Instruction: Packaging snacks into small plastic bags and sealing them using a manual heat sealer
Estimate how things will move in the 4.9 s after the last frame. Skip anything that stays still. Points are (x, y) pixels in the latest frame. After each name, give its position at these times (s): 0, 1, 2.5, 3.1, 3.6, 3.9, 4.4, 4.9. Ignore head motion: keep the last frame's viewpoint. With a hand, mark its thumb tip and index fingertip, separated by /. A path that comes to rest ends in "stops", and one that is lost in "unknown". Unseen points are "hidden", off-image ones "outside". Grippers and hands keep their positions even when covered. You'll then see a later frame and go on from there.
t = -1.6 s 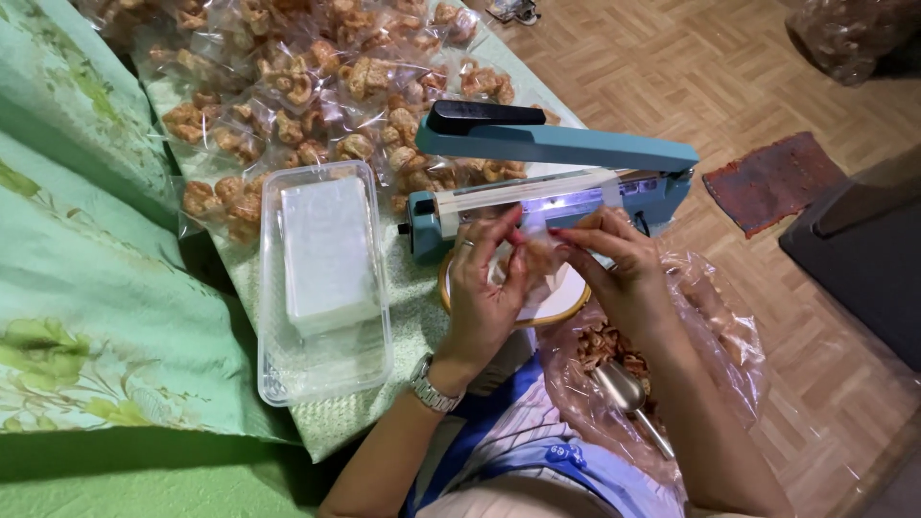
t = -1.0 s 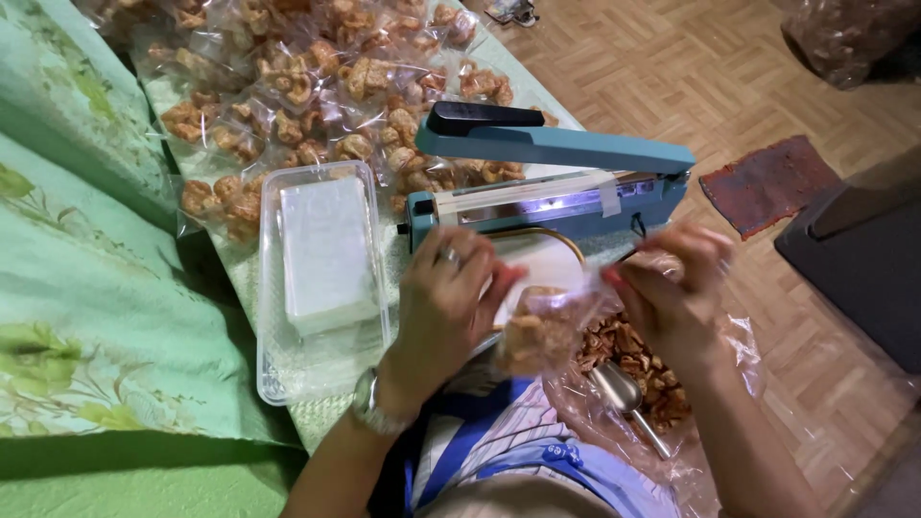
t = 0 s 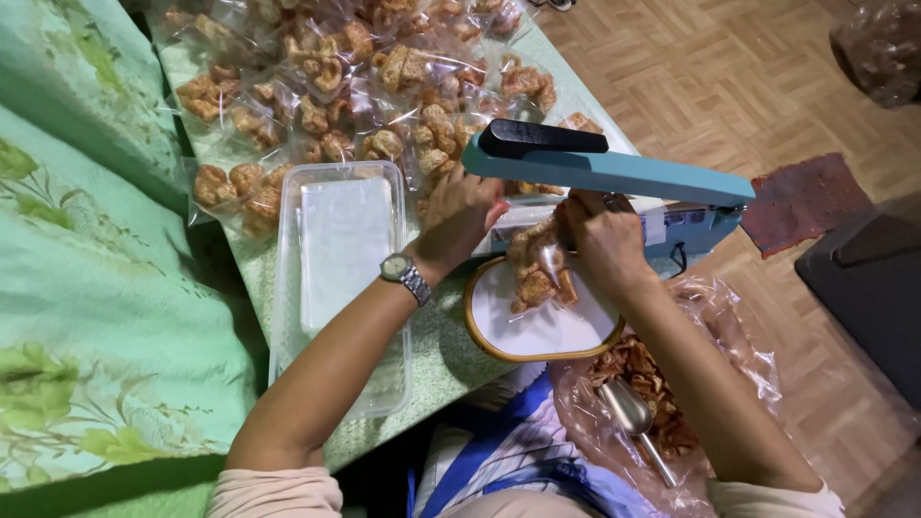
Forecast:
blue heat sealer with lever arm: (607, 170) (594, 198) (607, 201) (604, 201) (603, 202) (603, 202) (598, 204) (606, 171)
left hand: (505, 212)/(496, 204) (488, 172)/(500, 181) (536, 129)/(509, 169) (533, 130)/(505, 170) (532, 128)/(504, 169) (532, 129)/(503, 168) (532, 129)/(511, 157) (636, 41)/(641, 24)
right hand: (568, 227)/(568, 217) (480, 127)/(499, 81) (540, 253)/(540, 262) (536, 256)/(539, 262) (537, 256)/(539, 262) (539, 258)/(537, 262) (539, 257)/(531, 259) (547, 290)/(547, 254)

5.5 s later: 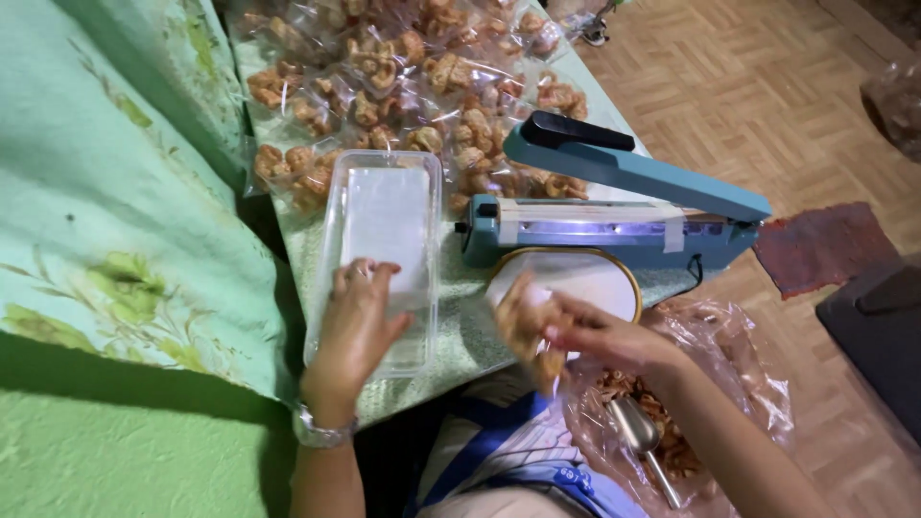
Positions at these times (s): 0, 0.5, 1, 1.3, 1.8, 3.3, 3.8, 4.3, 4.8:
small clear snack bag: (528, 328) (415, 80) hidden hidden hidden hidden hidden hidden hidden
small clear snack bag: hidden hidden hidden (375, 257) (645, 392) (587, 351) (580, 349) (608, 388) (639, 364)
metal scoop: (639, 432) (639, 432) (639, 432) (639, 432) (641, 418) (631, 419) (632, 429) (642, 412) (678, 408)
left hand: (405, 314)/(393, 267) (391, 309)/(392, 298) (399, 275)/(389, 281) (390, 245)/(383, 238) (630, 398)/(639, 393) (578, 380)/(587, 373) (569, 375)/(573, 367) (574, 379)/(574, 377) (626, 380)/(630, 377)
right hand: (548, 337)/(539, 299) (448, 265)/(446, 210) (704, 360)/(684, 334) (716, 443)/(709, 433) (635, 446)/(646, 436) (641, 446)/(640, 447) (622, 442)/(620, 437) (644, 432)/(650, 423) (691, 452)/(702, 436)

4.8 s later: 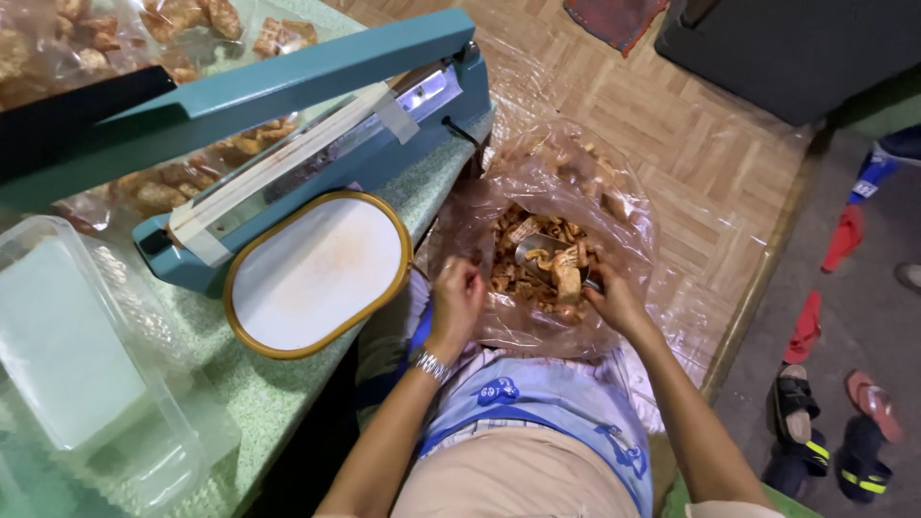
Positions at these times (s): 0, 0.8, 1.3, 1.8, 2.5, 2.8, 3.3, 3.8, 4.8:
small clear snack bag: (482, 259) (521, 277) (498, 268) (520, 251) (529, 253) (523, 257) (526, 263) (530, 261) (521, 275)
metal scoop: (551, 260) (535, 262) (560, 281) (579, 278) (594, 291) (594, 287) (601, 301) (586, 285) (613, 297)
left hand: (479, 282)/(479, 279) (535, 298)/(533, 290) (497, 278)/(501, 274) (521, 270)/(522, 266) (534, 274)/(534, 273) (530, 273)/(526, 260) (532, 275)/(531, 271) (533, 282)/(538, 270) (518, 279)/(515, 263)
right hand: (581, 289)/(584, 267) (553, 305)/(556, 295) (604, 328)/(601, 307) (605, 303)/(596, 285) (630, 318)/(625, 302) (629, 316)/(625, 297) (640, 331)/(634, 311) (615, 311)/(616, 300) (641, 325)/(648, 314)

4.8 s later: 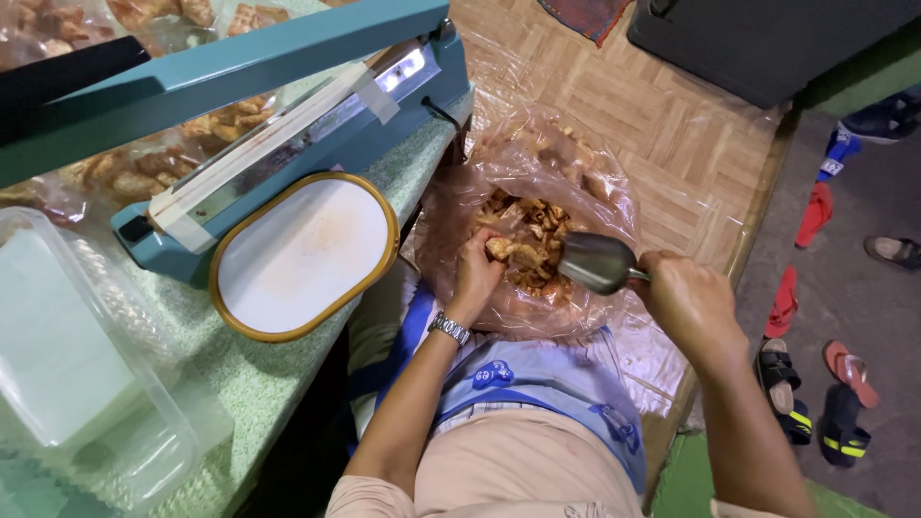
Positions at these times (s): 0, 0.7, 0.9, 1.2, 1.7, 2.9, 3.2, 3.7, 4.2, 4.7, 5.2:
small clear snack bag: (511, 252) (519, 254) (522, 252) (534, 254) (527, 272) (474, 253) (452, 273) (465, 265) (474, 260) (469, 256) (494, 275)
metal scoop: (602, 265) (537, 275) stops
long curved pork rind piece: hidden hidden hidden hidden hidden hidden hidden hidden hidden (535, 224) (541, 246)
left hand: (508, 256)/(505, 240) (511, 266)/(509, 249) (509, 264)/(511, 257) (525, 265)/(528, 258) (520, 319)/(520, 228) (492, 291)/(464, 234) (476, 295)/(449, 254) (490, 301)/(460, 259) (491, 294)/(463, 254) (478, 287)/(453, 239) (492, 319)/(487, 275)
right hand: (630, 291)/(636, 280) (538, 275)/(550, 256) (554, 267)/(566, 259) (548, 274)/(554, 262) (558, 285)/(560, 276) (551, 213)/(555, 201) (524, 253)/(535, 246) (519, 233)/(520, 221) (512, 228)/(512, 226) (554, 219)/(547, 208) (555, 217)/(541, 220)

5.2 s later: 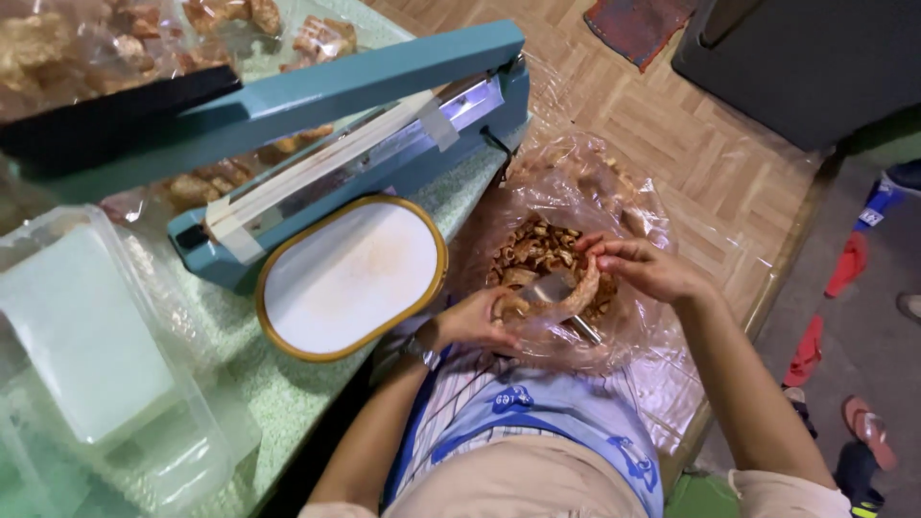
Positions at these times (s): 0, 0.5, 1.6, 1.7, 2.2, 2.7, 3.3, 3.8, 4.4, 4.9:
small clear snack bag: (527, 309) (540, 318) (583, 323) (583, 327) (580, 321) (573, 310) (568, 306) (567, 297) (570, 297) (555, 292)
long curved pork rind piece: (581, 291) (578, 330) (600, 342) (601, 346) hidden hidden hidden hidden hidden hidden
left hand: (521, 355)/(519, 308) (540, 349)/(535, 321) (561, 367)/(585, 302) (564, 366)/(586, 304) (555, 338)/(590, 300) (549, 330)/(565, 300) (578, 366)/(587, 303) (567, 313)/(572, 303) (588, 328)/(588, 303) (574, 325)/(577, 292)
right hand: (599, 263)/(584, 264) (601, 316)/(590, 309) (626, 329)/(617, 329) (628, 338)/(619, 336) (590, 355)/(593, 341) (581, 335)/(588, 322) (607, 343)/(589, 315) (616, 328)/(633, 331) (610, 337)/(603, 337) (608, 323)/(605, 315)

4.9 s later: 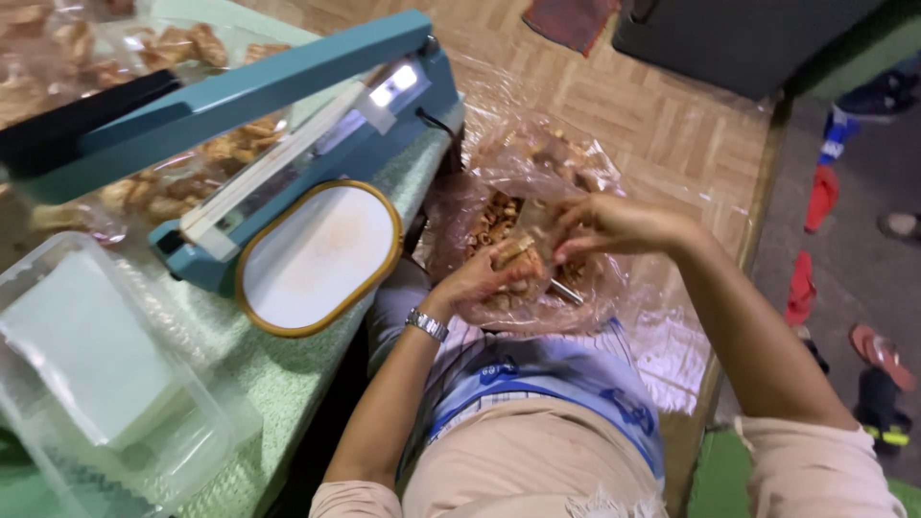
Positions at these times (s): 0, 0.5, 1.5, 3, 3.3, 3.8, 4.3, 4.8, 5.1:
small clear snack bag: (525, 256) (406, 202) (285, 223) (324, 216) (312, 214) stops
blue heat sealer with lever arm: (235, 101) (235, 101) (235, 101) (235, 101) (235, 101) (263, 116) (303, 124) (282, 128) (281, 130)
left hand: (535, 269)/(536, 243) (443, 247)/(344, 174) (217, 210)/(212, 201) (235, 192)/(240, 172) (219, 193)/(246, 175) (234, 171)/(240, 150) (242, 167)/(239, 158) (142, 120)/(185, 163) (138, 118)/(185, 167)
right hand: (557, 253)/(556, 249) (469, 206)/(416, 153) (293, 188)/(264, 174) (307, 165)/(312, 160) (285, 151)/(274, 151) (62, 98)/(71, 19) (83, 104)/(99, 48) (321, 182)/(319, 171) (274, 211)/(305, 203)

